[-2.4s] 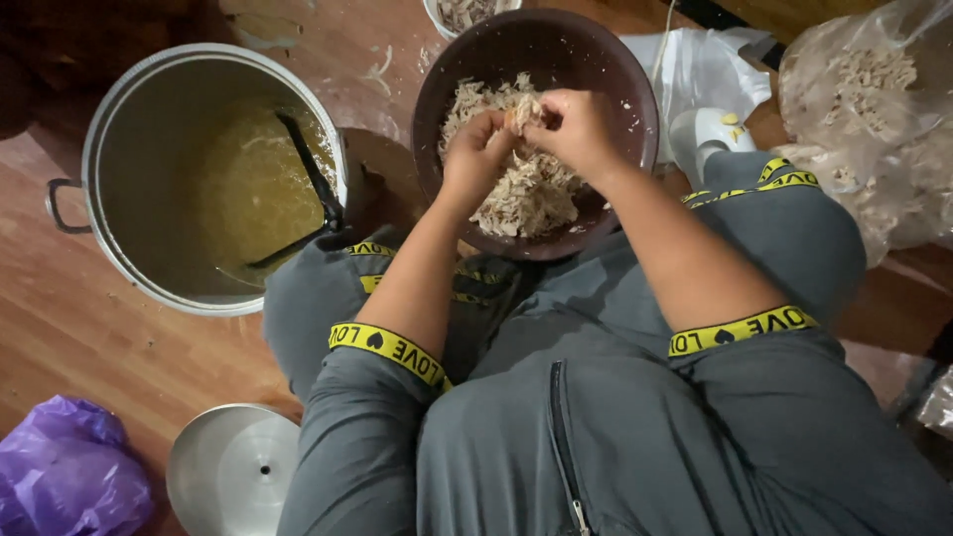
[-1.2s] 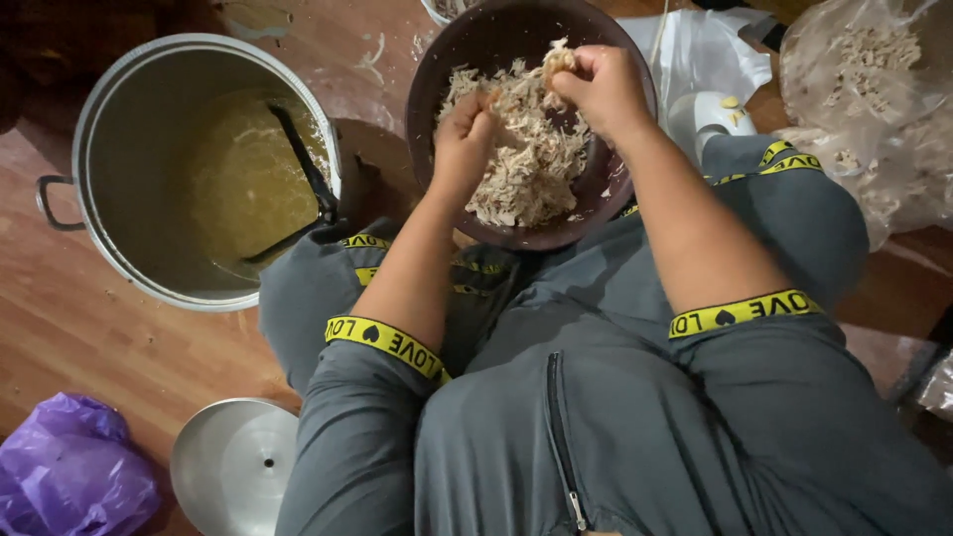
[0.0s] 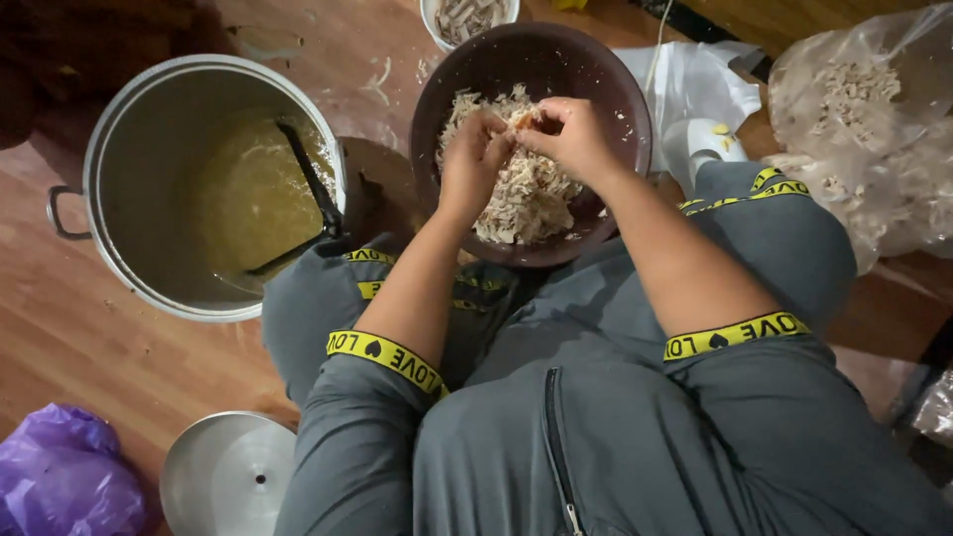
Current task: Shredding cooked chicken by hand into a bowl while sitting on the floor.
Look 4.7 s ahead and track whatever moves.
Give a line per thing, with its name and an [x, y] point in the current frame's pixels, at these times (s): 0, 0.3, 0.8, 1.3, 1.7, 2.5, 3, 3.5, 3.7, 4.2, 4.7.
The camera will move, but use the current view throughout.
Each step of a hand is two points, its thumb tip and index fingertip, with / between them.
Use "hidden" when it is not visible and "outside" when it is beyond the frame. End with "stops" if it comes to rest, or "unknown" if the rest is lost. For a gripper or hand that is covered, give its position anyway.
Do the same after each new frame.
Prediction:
piece of cooked chicken: [521, 119] [524, 122] [527, 120] [534, 124] [526, 125] [546, 85] [509, 133] [500, 113] [501, 117] [506, 123] [515, 116]
left hand: [509, 140]/[505, 136] [513, 145]/[511, 144] [506, 133]/[509, 135] [510, 141]/[509, 145] [508, 145]/[506, 147] [491, 133]/[497, 136] [503, 146]/[498, 114] [512, 121]/[501, 99] [507, 124]/[502, 106] [504, 131]/[496, 119] [499, 133]/[494, 119]
right hand: [524, 138]/[528, 124] [529, 142]/[527, 140] [544, 130]/[537, 128] [527, 142]/[530, 134] [528, 143]/[543, 142] [539, 107]/[542, 103] [525, 146]/[514, 126] [520, 127]/[524, 119] [520, 135]/[521, 124] [527, 126]/[524, 122] [536, 111]/[536, 102]

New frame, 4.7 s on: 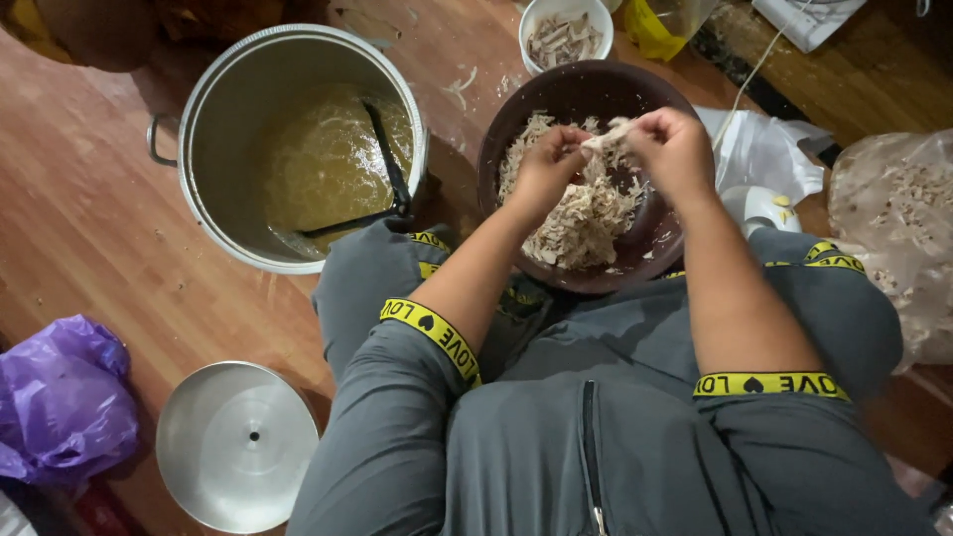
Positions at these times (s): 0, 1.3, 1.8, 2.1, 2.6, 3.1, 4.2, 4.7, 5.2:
piece of cooked chicken: [608, 138] [599, 156] [594, 149] [591, 145] [587, 139] hidden [639, 117] [632, 114] [613, 132]
left hand: [589, 150]/[587, 137] [590, 155]/[595, 143] [566, 160]/[567, 158] [579, 164]/[576, 167] [564, 139]/[575, 132] [549, 145]/[549, 142] [630, 120]/[630, 120] [624, 126]/[619, 112] [595, 142]/[592, 134]
right hand: [628, 138]/[629, 130] [616, 155]/[611, 146] [585, 154]/[611, 152] [589, 154]/[609, 156] [607, 151]/[608, 148] [565, 135]/[565, 129] [649, 136]/[652, 128] [638, 139]/[638, 131] [618, 138]/[621, 134]

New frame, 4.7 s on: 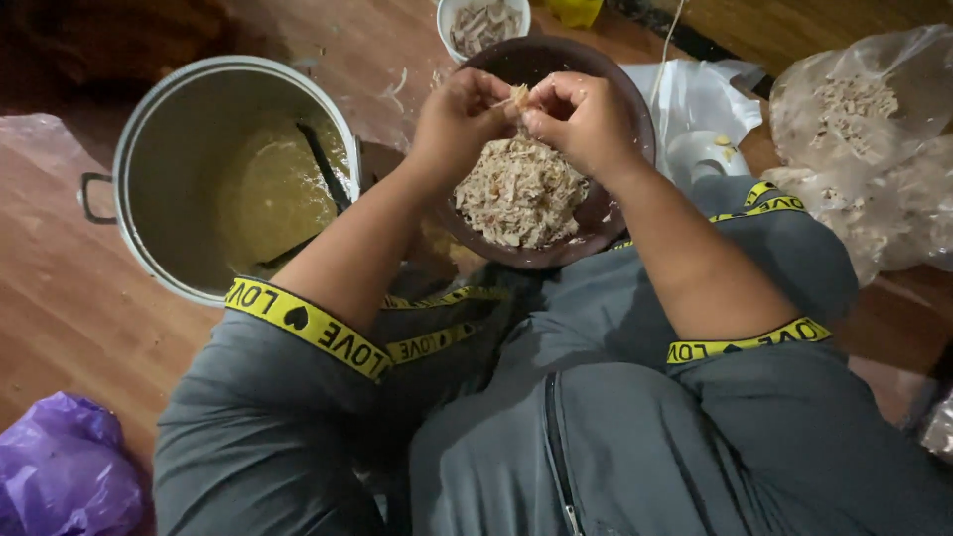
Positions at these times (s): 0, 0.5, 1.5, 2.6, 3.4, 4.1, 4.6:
piece of cooked chicken: [517, 97] [510, 119] [541, 131] [535, 113] [515, 100] [522, 111] [532, 102]
left hand: [512, 111]/[504, 98] [494, 133]/[489, 126] [487, 153]/[487, 133] [504, 139]/[509, 136] [517, 127]/[509, 100] [504, 125]/[513, 117] [512, 130]/[513, 122]
right hand: [530, 122]/[529, 114] [518, 125]/[520, 119] [542, 139]/[566, 115] [552, 115]/[566, 113] [526, 118]/[530, 104] [544, 102]/[530, 95] [543, 91]/[540, 86]

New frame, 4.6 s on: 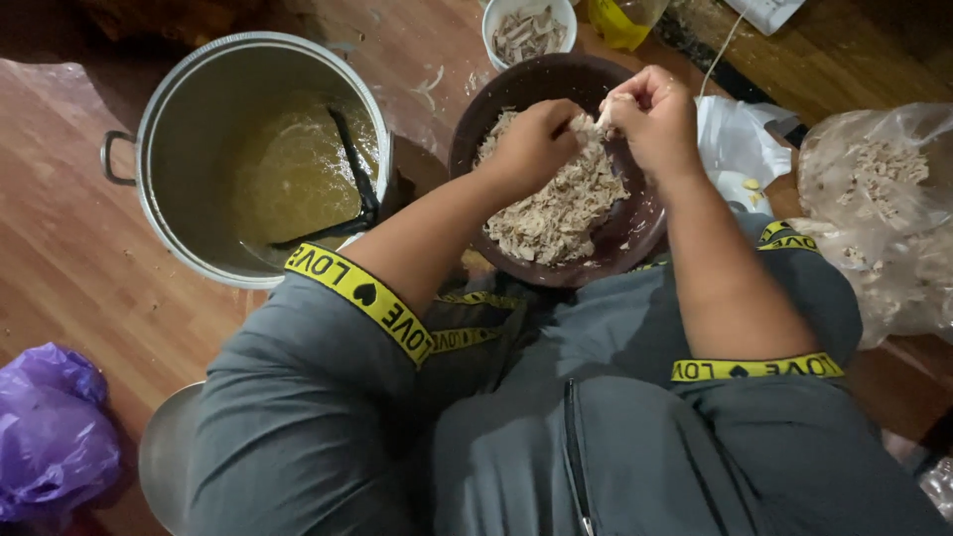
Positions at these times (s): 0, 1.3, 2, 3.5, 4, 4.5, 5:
piece of cooked chicken: [599, 119] [631, 112] hidden [577, 148] [603, 124] [598, 127] [600, 132]
left hand: [574, 143]/[576, 136] [574, 123]/[582, 112] [570, 145]/[554, 139] [550, 169]/[540, 153] [592, 144]/[602, 126] [587, 132]/[593, 126] [581, 139]/[580, 128]
right hand: [611, 110]/[610, 105] [631, 118]/[628, 104] [542, 235]/[532, 241] [580, 172]/[578, 155] [612, 143]/[616, 128] [611, 140]/[609, 127] [602, 148]/[604, 131]

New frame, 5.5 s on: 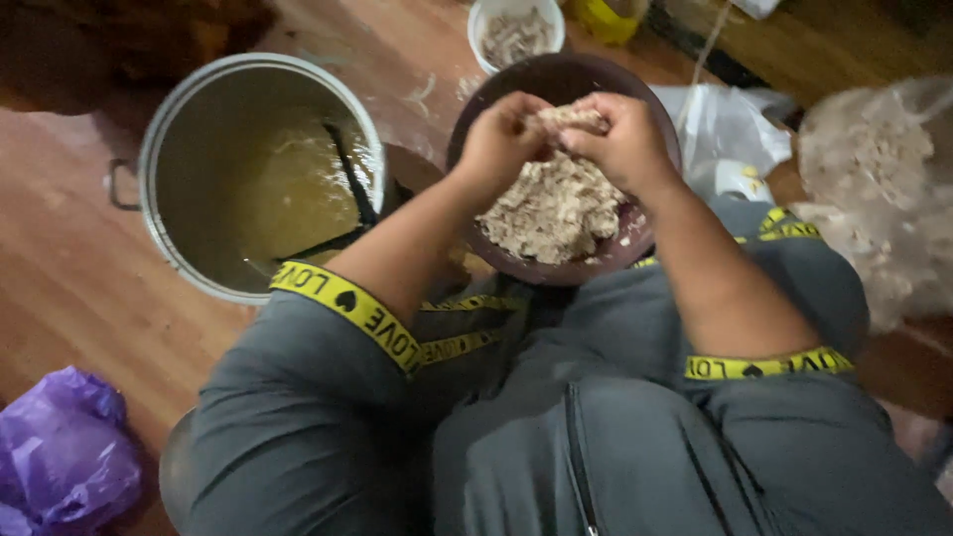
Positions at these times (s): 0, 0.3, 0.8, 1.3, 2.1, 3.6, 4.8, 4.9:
right hand: [569, 142]/[568, 123] [578, 138]/[570, 126] [564, 148]/[562, 135] [560, 144]/[559, 118] [574, 130]/[561, 117] [580, 123]/[581, 106] [597, 131]/[579, 105] [588, 127]/[570, 102]

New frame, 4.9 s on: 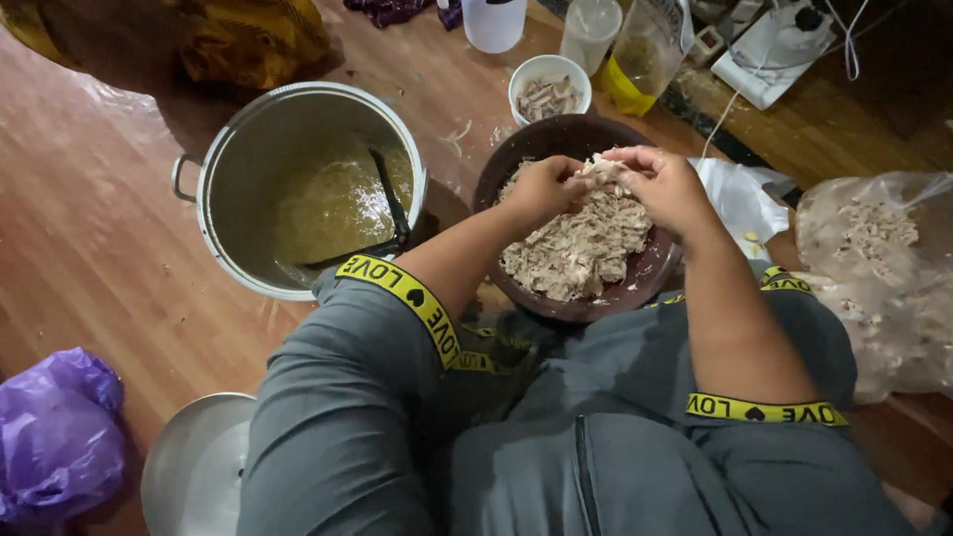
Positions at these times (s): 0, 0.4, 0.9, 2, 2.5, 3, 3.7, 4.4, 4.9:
piece of cooked chicken: [603, 168] [598, 157] [588, 162] [593, 177] [587, 195] [571, 215] [548, 242] [585, 175] [575, 164]
left hand: [586, 182]/[582, 174] [595, 171]/[591, 160] [590, 173]/[582, 163] [581, 190]/[571, 181] [558, 199]/[554, 192] [549, 201]/[545, 185] [553, 188]/[548, 172] [578, 165]/[586, 167] [586, 173]/[570, 157]
right hand: [620, 181]/[607, 159] [602, 186]/[608, 171] [616, 183]/[614, 175] [607, 191]/[608, 185] [597, 216]/[603, 216] [487, 266]/[489, 252] [549, 249]/[545, 231] [577, 199]/[584, 180] [593, 181]/[604, 154]

